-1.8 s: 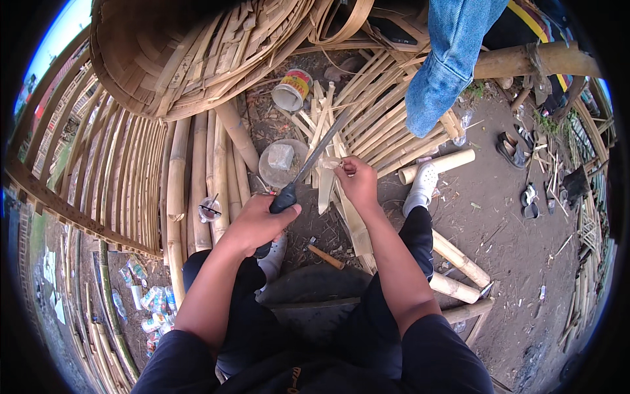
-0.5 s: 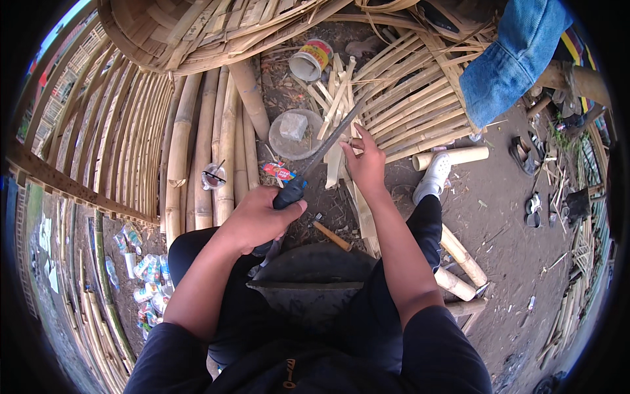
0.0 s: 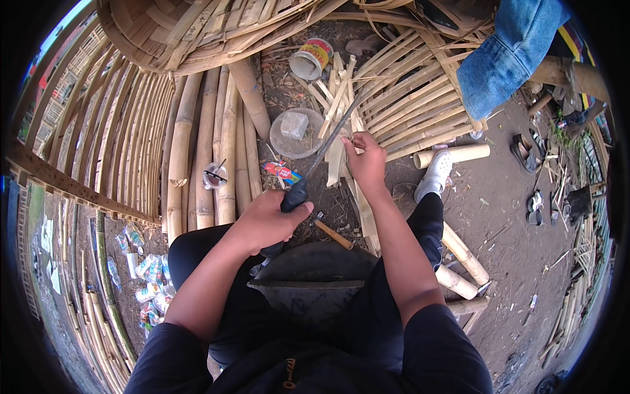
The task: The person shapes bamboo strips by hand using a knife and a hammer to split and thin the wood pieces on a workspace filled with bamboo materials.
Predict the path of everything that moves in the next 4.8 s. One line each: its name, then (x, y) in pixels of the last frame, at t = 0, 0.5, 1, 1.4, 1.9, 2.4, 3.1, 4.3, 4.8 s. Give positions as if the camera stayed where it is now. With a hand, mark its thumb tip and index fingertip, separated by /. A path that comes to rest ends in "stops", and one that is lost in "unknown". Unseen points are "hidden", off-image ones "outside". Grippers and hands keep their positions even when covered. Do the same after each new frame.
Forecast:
long knife with black handle: (315, 164) (312, 163) (304, 157) (307, 155) (302, 157) (309, 160) (296, 167) (307, 152) (317, 146)
hammer with wooden handle: (332, 233) (332, 233) (322, 229) (328, 231) (337, 235) (338, 233) (336, 234) (327, 228) (362, 234)
flat pale bamboo strip: (335, 160) (332, 159) (320, 156) (324, 157) (329, 158) (331, 153) (315, 148) (322, 157) (324, 169)
left hand: (311, 207)/(293, 223) (308, 199)/(293, 217) (306, 190)/(292, 209) (309, 183)/(300, 197) (307, 183)/(298, 194) (310, 191)/(297, 207) (300, 196)/(284, 216) (314, 179)/(299, 191) (326, 165)/(314, 177)
right hand: (345, 141)/(354, 137) (341, 187)/(350, 181) (332, 235)/(336, 229) (336, 236)/(340, 231) (358, 236)/(358, 232) (357, 234)/(357, 231) (355, 236)/(354, 235) (339, 233)/(341, 230) (374, 233)/(375, 238)

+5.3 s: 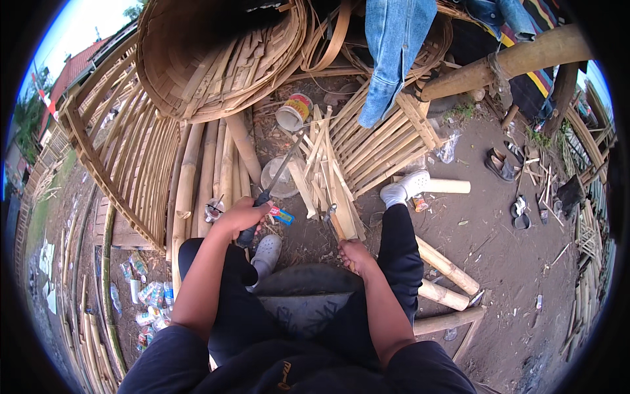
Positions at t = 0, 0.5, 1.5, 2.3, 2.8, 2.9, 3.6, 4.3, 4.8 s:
long knife with black handle: (272, 184) (270, 177) (274, 174) (292, 182) (301, 183) (302, 185) (308, 185) (294, 179) (292, 178)
hammer with wooden handle: (338, 228) (355, 224) (348, 225) (341, 206) (393, 196) (396, 200) (406, 180) (389, 195) (394, 187)
flat pale bamboo strip: (301, 186) (304, 178) (313, 173) (313, 180) (313, 183) (313, 185) (317, 186) (311, 177) (311, 177)
left hand: (272, 205)/(265, 217) (275, 202)/(270, 208) (280, 198)/(273, 202) (294, 209)/(285, 220) (304, 210)/(295, 218) (305, 211)/(296, 219) (308, 211)/(297, 218) (295, 209)/(286, 221) (294, 204)/(284, 216)
right hand: (339, 240)/(340, 248) (352, 238)/(351, 249) (345, 238)/(347, 249) (341, 227)/(342, 238) (398, 220)/(401, 218) (403, 224)/(406, 221) (413, 202)/(414, 201) (409, 202)/(410, 203) (406, 204)/(409, 204)

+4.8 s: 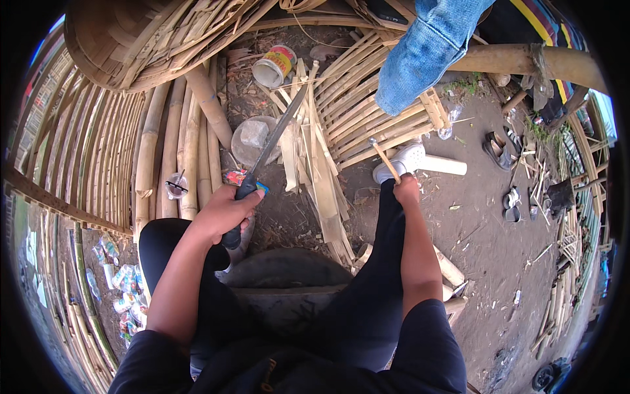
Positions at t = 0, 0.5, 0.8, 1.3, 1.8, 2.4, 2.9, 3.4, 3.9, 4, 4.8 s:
long knife with black handle: (263, 158) (262, 164) (260, 168) (250, 165) (240, 159) (257, 168) (254, 173) (254, 171) (248, 165) (251, 168) (258, 182)
hammer with wooden handle: (387, 163) (362, 149) (331, 132) (314, 129) (327, 135) (313, 136) (363, 112) (402, 53) (368, 67) (402, 42) (301, 152)
flat pale bamboo strip: (288, 158) (277, 164) (269, 166) (260, 162) (252, 163) (268, 169) (264, 166) (259, 162) (249, 156) (250, 158) (254, 172)
left hand: (265, 193)/(253, 209) (266, 193)/(260, 205) (265, 191)/(257, 212) (260, 187)/(249, 209) (251, 183)/(245, 203) (263, 194)/(253, 215) (263, 195)/(249, 217) (261, 195)/(249, 218) (255, 189)/(246, 210) (256, 194)/(246, 216) (257, 208)/(246, 232)
right hand: (398, 184)/(401, 184) (364, 181)/(366, 197) (342, 167)/(351, 181) (333, 159)/(349, 170) (335, 162)/(346, 173) (328, 161)/(340, 170) (335, 149)/(345, 161) (356, 105)/(364, 134) (374, 123)/(374, 157) (388, 103)/(367, 152) (311, 173)/(328, 190)

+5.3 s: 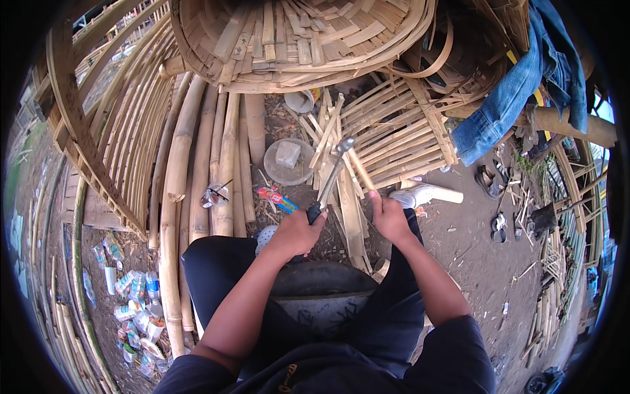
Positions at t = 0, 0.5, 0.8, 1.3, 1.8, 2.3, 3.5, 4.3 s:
long knife with black handle: (322, 196) (320, 193) (324, 195) (312, 161) (311, 164) (289, 147) (306, 172) (301, 181)
hammer with wooden handle: (360, 169) (437, 147) (385, 169) (383, 174) (384, 161) (363, 217) (522, 151) (497, 158)
flat pale bamboo strip: (326, 179) (329, 184) (338, 191) (334, 182) (333, 185) (314, 170) (321, 187) (324, 190)
left hand: (324, 217)/(310, 234) (318, 218)/(302, 232) (317, 215)/(296, 224) (279, 188)/(270, 176) (272, 182)/(271, 175) (263, 176)/(260, 170) (273, 195)/(269, 192) (269, 197)/(265, 192)
right hand: (380, 191)/(381, 205) (407, 171)/(400, 189) (389, 194)/(387, 214) (387, 201)/(384, 221) (392, 186)/(391, 204) (367, 227)/(372, 240) (499, 168)/(465, 172) (469, 176)/(441, 177)

